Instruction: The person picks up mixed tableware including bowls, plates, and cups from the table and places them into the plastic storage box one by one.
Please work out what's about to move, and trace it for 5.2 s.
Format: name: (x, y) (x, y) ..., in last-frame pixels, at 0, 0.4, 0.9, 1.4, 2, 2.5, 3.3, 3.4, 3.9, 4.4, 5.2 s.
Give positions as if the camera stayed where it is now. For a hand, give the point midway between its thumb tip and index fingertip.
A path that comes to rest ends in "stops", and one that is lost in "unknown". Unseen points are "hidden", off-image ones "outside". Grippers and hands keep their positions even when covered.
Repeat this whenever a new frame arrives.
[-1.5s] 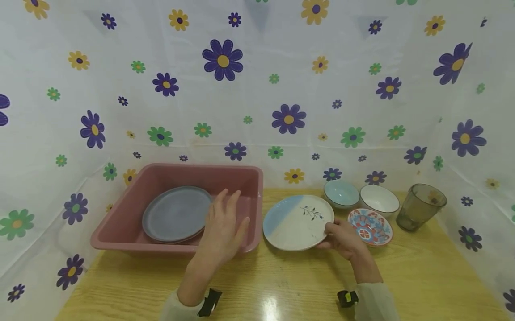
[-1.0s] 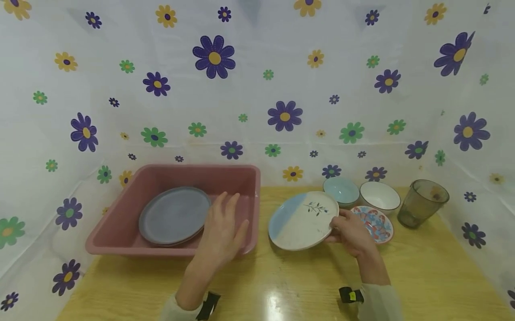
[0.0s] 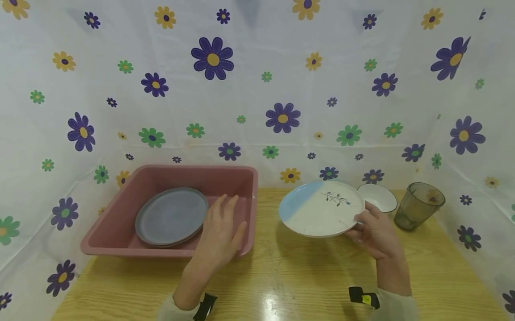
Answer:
white and blue plate with leaf sprig: (322, 209) (323, 205) (316, 204) (305, 212) (297, 220) (292, 225) (287, 228) (287, 228) (282, 225) (277, 222) (263, 210)
right hand: (341, 203) (345, 201) (340, 202) (335, 204) (327, 206) (323, 208) (319, 208) (318, 207) (314, 205) (309, 204) (304, 206)

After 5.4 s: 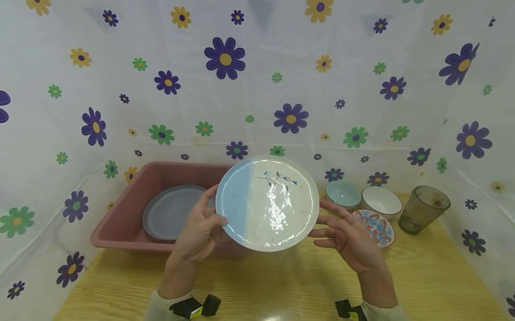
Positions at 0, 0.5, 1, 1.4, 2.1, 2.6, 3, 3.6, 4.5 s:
white and blue plate with leaf sprig: (267, 203) (254, 194) (247, 191) (239, 189) (227, 186) (214, 184) (204, 183) (193, 186) (183, 192)
left hand: (218, 199) (208, 197) (202, 196) (195, 195) (185, 194) (175, 194) (165, 194) (157, 196) (152, 202)
right hand: (310, 207) (294, 214) (284, 215) (280, 211) (274, 217) (270, 220) (264, 222) (252, 222) (245, 226)

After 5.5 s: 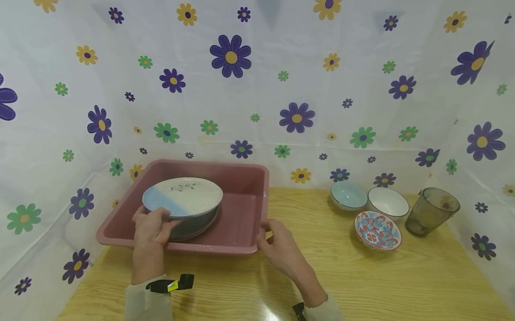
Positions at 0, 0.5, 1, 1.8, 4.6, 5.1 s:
white and blue plate with leaf sprig: (183, 197) (182, 199) (179, 201) (178, 202) hidden (181, 209)

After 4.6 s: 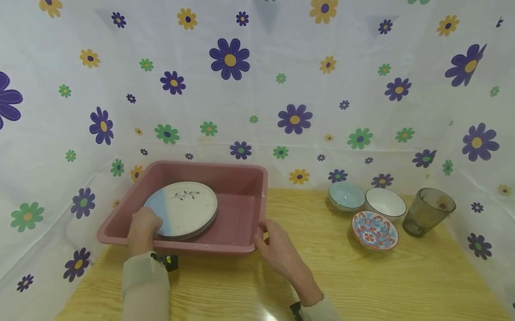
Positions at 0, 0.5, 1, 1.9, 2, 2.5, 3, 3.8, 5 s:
right hand: (249, 225) (248, 225) (248, 225) (249, 224) (249, 224) (250, 224) (251, 222) (274, 212) (341, 205)

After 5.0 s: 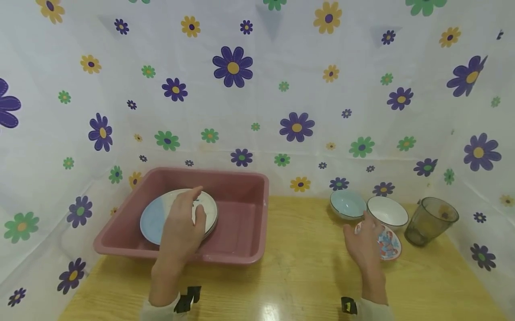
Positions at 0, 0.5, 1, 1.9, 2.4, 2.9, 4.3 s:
left hand: (197, 194) (199, 196) (201, 196) (205, 197) (207, 198) (219, 202) (251, 227)
right hand: (343, 214) (347, 219) (347, 224) (365, 228) (375, 232) (378, 237) (377, 240)

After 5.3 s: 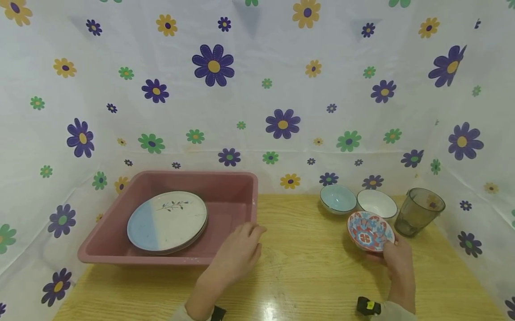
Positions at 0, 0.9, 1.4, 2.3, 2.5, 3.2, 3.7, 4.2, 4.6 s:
red and blue patterned bowl: (371, 231) (372, 228) (369, 226) (360, 222) (359, 222) (348, 219) (345, 219) (337, 219) (328, 220)
left hand: (254, 232) (267, 237) (269, 238) (269, 239) (269, 239) stops
right hand: (372, 233) (374, 230) (372, 228) (363, 221) (363, 220) (352, 214) (349, 212) (342, 211) (332, 209)

